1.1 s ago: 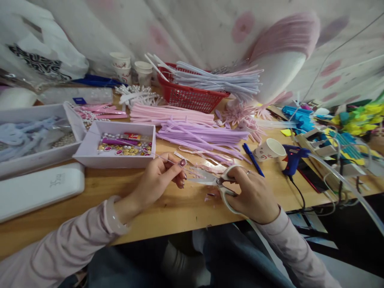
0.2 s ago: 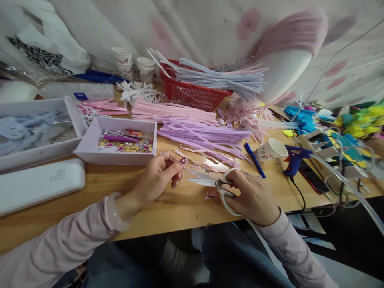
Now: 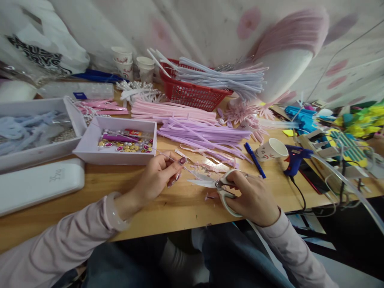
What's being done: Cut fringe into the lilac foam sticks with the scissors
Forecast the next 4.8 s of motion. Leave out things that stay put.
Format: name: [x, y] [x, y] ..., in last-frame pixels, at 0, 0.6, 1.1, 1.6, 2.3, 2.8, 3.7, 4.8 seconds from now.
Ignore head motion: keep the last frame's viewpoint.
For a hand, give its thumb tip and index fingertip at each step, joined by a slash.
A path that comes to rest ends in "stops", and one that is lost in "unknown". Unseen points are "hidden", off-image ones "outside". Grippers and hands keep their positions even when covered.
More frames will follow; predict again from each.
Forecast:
white-handled scissors: [218, 184] [219, 186] [224, 185] stops
right hand: [226, 187]/[229, 187] [218, 192]/[228, 187] [228, 189]/[236, 188] stops

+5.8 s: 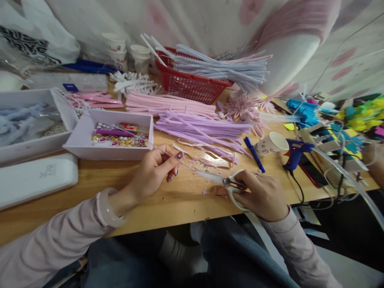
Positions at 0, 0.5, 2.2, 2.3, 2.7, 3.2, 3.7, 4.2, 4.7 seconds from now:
white-handled scissors: [226, 182] [243, 173] [269, 175] [282, 175] [254, 174] [223, 181] [219, 181] [218, 182] [225, 180]
thin trimmed lilac stick: [179, 161] [178, 150] [165, 140] [158, 130] [168, 141] [178, 150] stops
left hand: [185, 154]/[174, 162] [183, 149]/[174, 156] [168, 133]/[171, 145] [164, 128]/[164, 139] [172, 137]/[170, 147] [181, 148]/[173, 149] stops
right hand: [229, 183]/[237, 187] [245, 178]/[252, 172] [238, 177]/[255, 174] [248, 174]/[263, 171] [238, 179]/[257, 175] [217, 188]/[234, 185] [213, 187]/[230, 187] [211, 188]/[229, 189] [217, 184]/[233, 182]

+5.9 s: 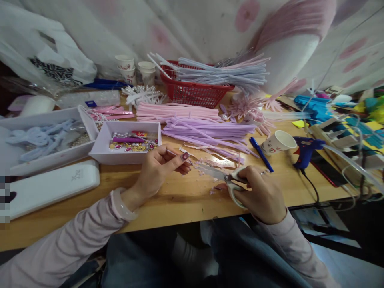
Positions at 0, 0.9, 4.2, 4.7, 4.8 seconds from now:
white-handled scissors: [229, 178] [284, 177] hidden [260, 163] [260, 163]
thin trimmed lilac stick: [185, 155] [182, 152] [108, 165] [106, 173] [113, 176]
left hand: [188, 154]/[183, 159] [186, 152]/[179, 157] [118, 160]/[114, 168] [100, 165]/[103, 171] [33, 166]/[39, 176]
right hand: [227, 180]/[239, 182] [275, 184]/[287, 180] [283, 201]/[264, 179] [202, 178]/[197, 182] [208, 175]/[204, 180]

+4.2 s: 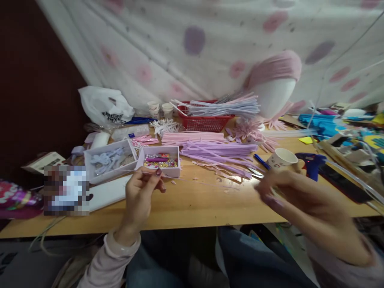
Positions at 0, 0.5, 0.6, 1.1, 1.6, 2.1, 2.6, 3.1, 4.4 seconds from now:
thin trimmed lilac stick: [159, 173] [153, 179] [157, 181] [174, 191] stops
left hand: [161, 171]/[157, 176] [148, 175]/[147, 180] [117, 175]/[114, 182] [73, 200]/[77, 198] [76, 209]/[53, 201] [78, 212]/[57, 206] [85, 205]/[55, 201] [117, 213]/[115, 206] [192, 208]/[191, 197]
right hand: [254, 190]/[248, 181] [212, 185]/[209, 190] [217, 184]/[214, 189] [209, 184]/[205, 185] [207, 190]/[204, 191] [207, 190]/[204, 190] [209, 188]/[206, 190] [208, 187]/[207, 189] [243, 128]/[237, 132]

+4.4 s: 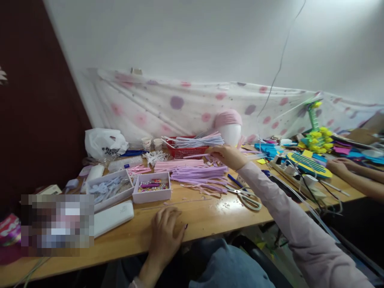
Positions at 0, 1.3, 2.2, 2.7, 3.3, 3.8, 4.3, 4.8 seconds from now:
white-handled scissors: [241, 193] [240, 193] [239, 192] [255, 195] [224, 178] [201, 194] [201, 195] [205, 197]
fuzzy lilac stick: [213, 154] [144, 209] [159, 207] [148, 210] [156, 211] [154, 208] stops
left hand: [183, 223]/[182, 214] [159, 203]/[154, 198] [154, 208]/[151, 210] [151, 208]/[148, 211] [160, 207]/[158, 210] [162, 203]/[161, 210] [168, 201]/[165, 207] [161, 201]/[159, 208]
right hand: [212, 155]/[209, 158] [247, 198]/[246, 199] [245, 194]/[240, 191] [267, 197]/[271, 196] [234, 196]/[221, 192] [194, 205]/[197, 200] [195, 202]/[196, 199] [199, 203]/[200, 199]

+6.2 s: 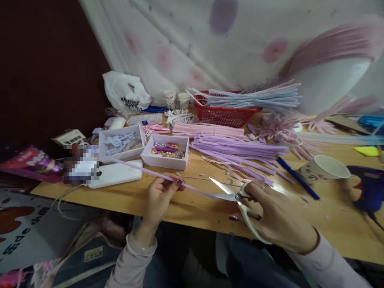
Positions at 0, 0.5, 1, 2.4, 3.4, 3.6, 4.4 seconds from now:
white-handled scissors: [237, 197] [234, 203] [231, 204] [246, 192] [245, 198] [243, 201] [234, 201]
right hand: [235, 210]/[247, 202] [235, 213]/[243, 206] [234, 210]/[244, 208] [242, 199]/[252, 197] [245, 205]/[254, 200] [244, 205]/[252, 201] [235, 205]/[242, 200]

